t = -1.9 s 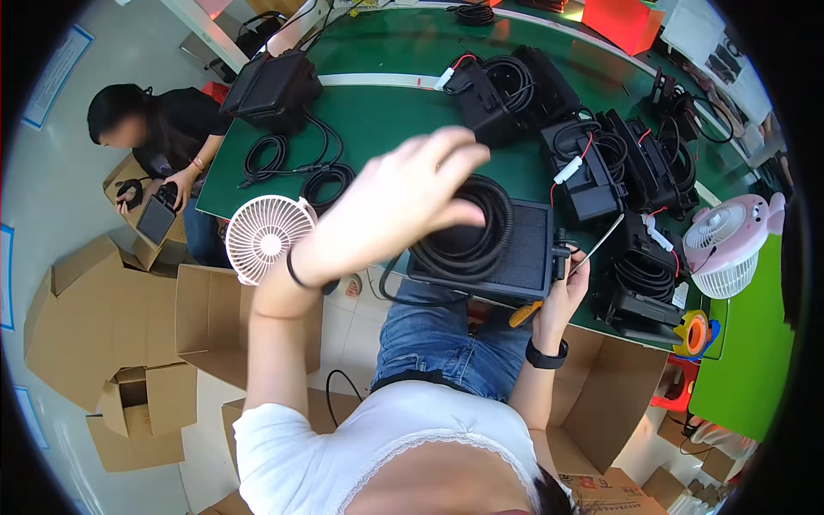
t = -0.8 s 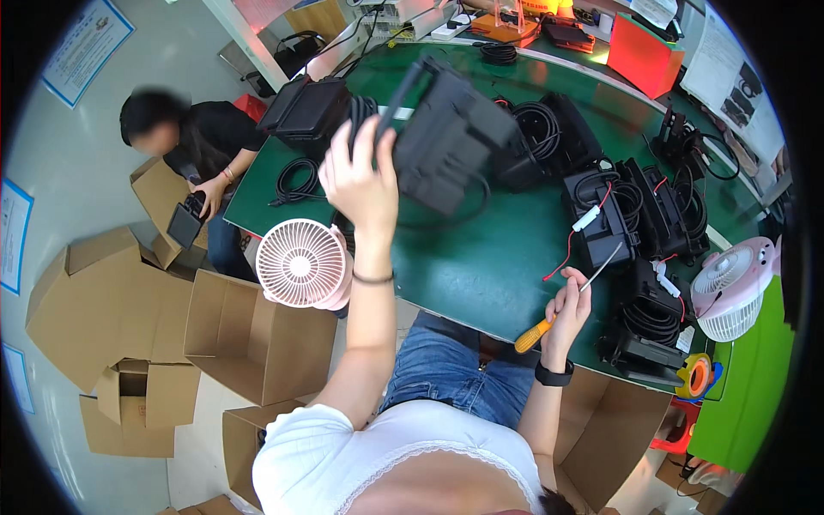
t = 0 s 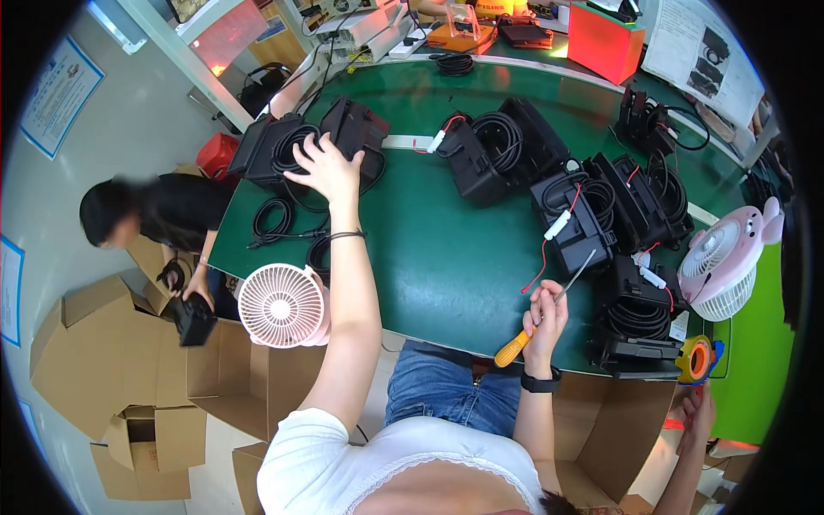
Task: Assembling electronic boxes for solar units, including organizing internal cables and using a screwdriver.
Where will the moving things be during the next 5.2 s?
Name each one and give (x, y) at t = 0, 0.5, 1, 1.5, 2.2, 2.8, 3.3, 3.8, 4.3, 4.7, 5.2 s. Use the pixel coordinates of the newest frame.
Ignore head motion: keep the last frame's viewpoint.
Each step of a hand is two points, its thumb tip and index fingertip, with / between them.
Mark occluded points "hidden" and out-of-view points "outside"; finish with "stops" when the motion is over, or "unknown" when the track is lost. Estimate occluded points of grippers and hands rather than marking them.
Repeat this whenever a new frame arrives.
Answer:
yellow-handled screwdriver: (542, 315) (542, 316) (541, 316) (541, 314) (537, 316) (536, 308) (535, 342) (531, 354) (532, 346) (536, 340) (553, 326)
black solar battery box: (502, 152) (502, 152) (502, 152) (502, 152) (458, 241) (449, 283) (465, 275) (467, 283) (471, 281) (470, 278) (473, 287)
coiled black cable: (300, 152) (293, 154) (312, 138) (319, 146) stops
coiled black cable: (496, 140) (496, 140) (496, 140) (496, 140) (458, 236) (441, 278) (393, 218) (397, 228) stops
left hand: (360, 153)/(326, 136) (349, 160)/(328, 143) (320, 132)/(312, 121) (440, 146)/(428, 120) (515, 296)/(519, 251) (413, 279)/(401, 254) (377, 233)/(352, 217) (426, 344)/(398, 310) (436, 329)/(439, 271) (467, 304)/(477, 271) (467, 359)/(475, 334)
right hand: (546, 290)/(543, 282) (543, 291)/(541, 284) (540, 293)/(539, 284) (537, 293)/(537, 284) (536, 290)/(539, 274) (519, 308)/(520, 301) (497, 344)/(509, 335) (497, 355)/(511, 344) (497, 350)/(509, 339) (497, 351)/(508, 341) (531, 308)/(539, 290)

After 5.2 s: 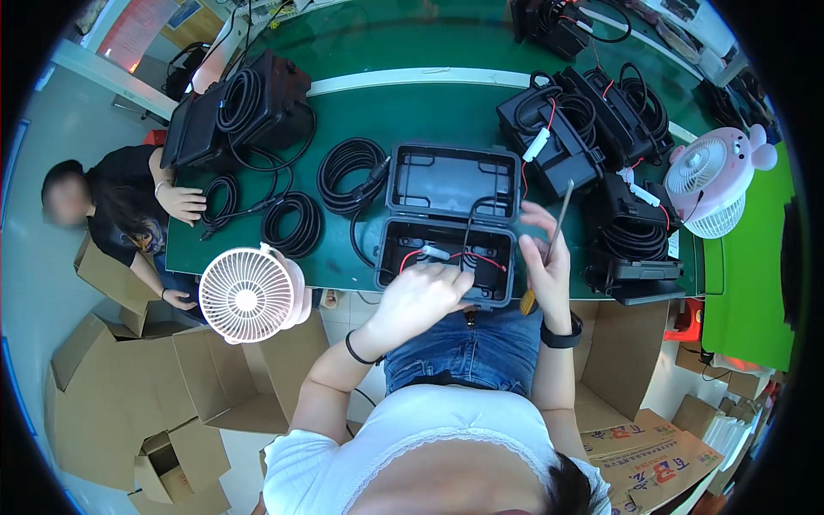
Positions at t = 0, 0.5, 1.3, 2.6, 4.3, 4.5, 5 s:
yellow-handled screwdriver: (547, 255) (569, 220) (572, 242) (555, 233) (556, 267) (561, 274) (550, 266)
black solar battery box: (451, 225) (460, 221) (454, 204) stops
left hand: (459, 305)/(464, 277) (460, 305)/(475, 271) (449, 273)/(428, 224) (438, 240)/(390, 214) (434, 241)/(406, 217) (435, 241)/(408, 228) (435, 243)/(407, 230)
right hand: (519, 238)/(525, 217) (531, 200)/(537, 176) (539, 213)/(527, 209) (497, 241)/(531, 181) (510, 246)/(517, 236) (516, 243)/(526, 231) (514, 234)/(524, 216)

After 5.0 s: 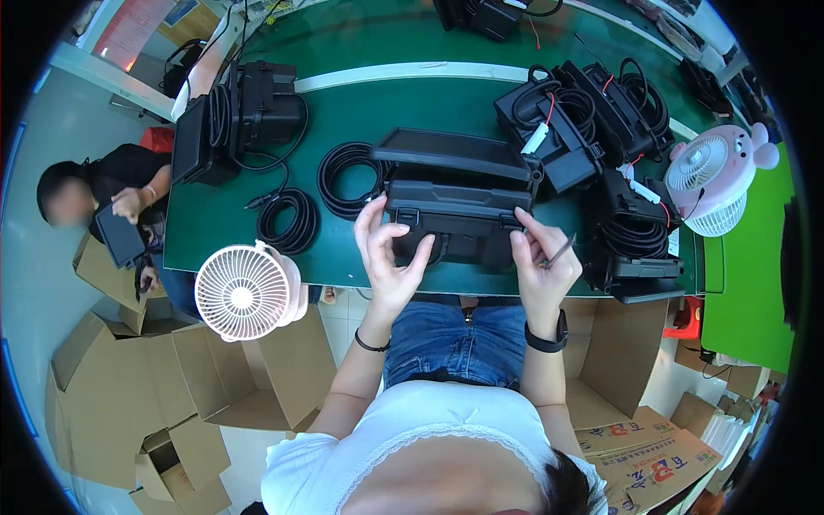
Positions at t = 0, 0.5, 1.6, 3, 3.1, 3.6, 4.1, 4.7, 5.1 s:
yellow-handled screwdriver: (548, 264) (542, 252) (556, 244) (489, 260) (494, 263) (483, 273) (469, 274) (498, 297) (522, 244)
black solar battery box: (457, 201) (459, 202) (453, 209) (438, 188) (440, 187) (436, 188) (436, 191) (435, 204) (422, 230)
left hand: (433, 239)/(404, 226) (406, 232)/(388, 219) (423, 229)/(374, 186) (408, 199)/(406, 176) (407, 198)/(406, 176) (408, 202)/(408, 186) (408, 207)/(410, 192) (405, 233)/(410, 222) (399, 288)/(403, 301)
right hand: (512, 231)/(522, 212) (505, 239)/(534, 217) (546, 240)/(550, 219) (487, 261)/(485, 254) (489, 264)/(487, 258) (475, 271)/(478, 263) (470, 273)/(469, 264) (496, 285)/(484, 295) (517, 217)/(506, 202)

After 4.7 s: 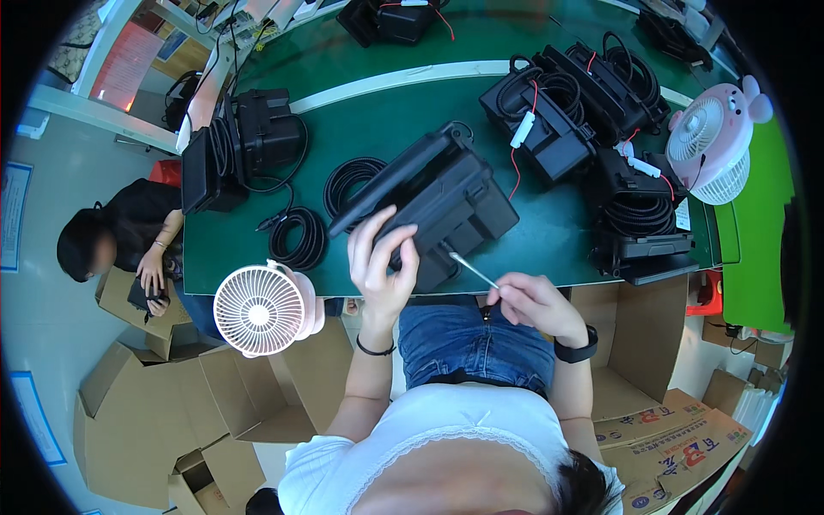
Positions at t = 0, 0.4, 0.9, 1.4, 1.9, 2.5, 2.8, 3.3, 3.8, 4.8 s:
yellow-handled screwdriver: (505, 291) (524, 235) (534, 228) (545, 239) (540, 237) (531, 228) (524, 232) (512, 241) (514, 239) (507, 244)
black solar battery box: (431, 206) (423, 234) (450, 253) (463, 227) (464, 220) (459, 200) (426, 185) (278, 224) (148, 286) (192, 256)
coiled black cable: (354, 188) (354, 188) (354, 188) (314, 203) (369, 265) (364, 238) (321, 221) (149, 391) (131, 380) (219, 266)
left hand: (405, 238)/(407, 227) (406, 292)/(409, 305) (347, 283)/(334, 280) (340, 235)/(313, 216) (414, 312)/(401, 280) (406, 252)/(406, 234) (379, 219)/(372, 207) (214, 316)/(202, 322) (129, 334)/(136, 349) (246, 282)/(237, 264)
right hand: (501, 280)/(490, 291) (514, 209)/(503, 196) (515, 211)/(508, 195) (539, 215)/(536, 202) (532, 217)/(536, 198) (529, 201)/(529, 175) (522, 200)/(517, 174) (508, 211)/(503, 187) (507, 210)/(503, 187) (503, 215)/(498, 195)

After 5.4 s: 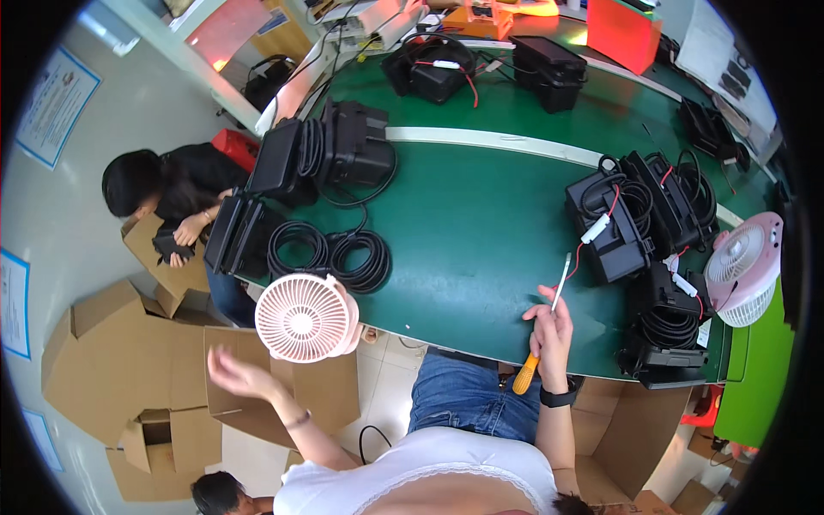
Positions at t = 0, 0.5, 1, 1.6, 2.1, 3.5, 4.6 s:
yellow-handled screwdriver: (545, 328) (534, 330) (528, 331) (549, 332) (558, 284) (572, 343) (574, 337)
black solar battery box: (429, 70) (429, 70) (447, 79) (505, 192) (481, 228) (507, 270) (507, 265)
coiled black cable: (425, 54) (425, 54) (449, 63) (509, 189) (480, 230) (407, 214) (421, 277)
left hand: (226, 352)/(219, 345) (484, 88)/(444, 62) (448, 77)/(463, 95) (417, 300)/(440, 329) (450, 343)/(452, 343) (400, 232)/(364, 219) (446, 286)/(443, 281)
right hand: (542, 306)/(540, 286) (529, 317)/(520, 298) (523, 319)/(514, 299) (548, 318)/(548, 287) (535, 283)/(549, 250) (537, 342)/(548, 339) (540, 330)/(550, 323)

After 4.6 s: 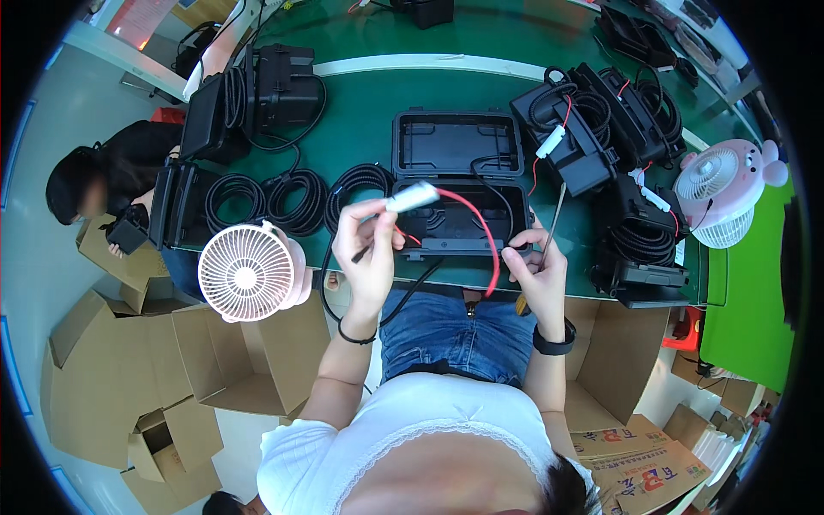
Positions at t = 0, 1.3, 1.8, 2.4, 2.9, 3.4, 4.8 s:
yellow-handled screwdriver: (542, 257) (524, 167) (562, 221) (550, 246) (551, 244) (552, 243) (533, 212)
black solar battery box: (460, 187) (459, 217) (457, 201) (457, 203) (457, 202) (457, 201) (456, 186)
left hand: (393, 213)/(389, 208) (454, 291)/(475, 251) (472, 271)/(450, 237) (418, 242)/(413, 233) (411, 238)/(399, 220) (421, 222)/(402, 202) (410, 194)/(378, 149)
right hand: (504, 252)/(514, 244) (516, 170)/(517, 133) (516, 216)/(524, 178) (497, 240)/(512, 209) unknown

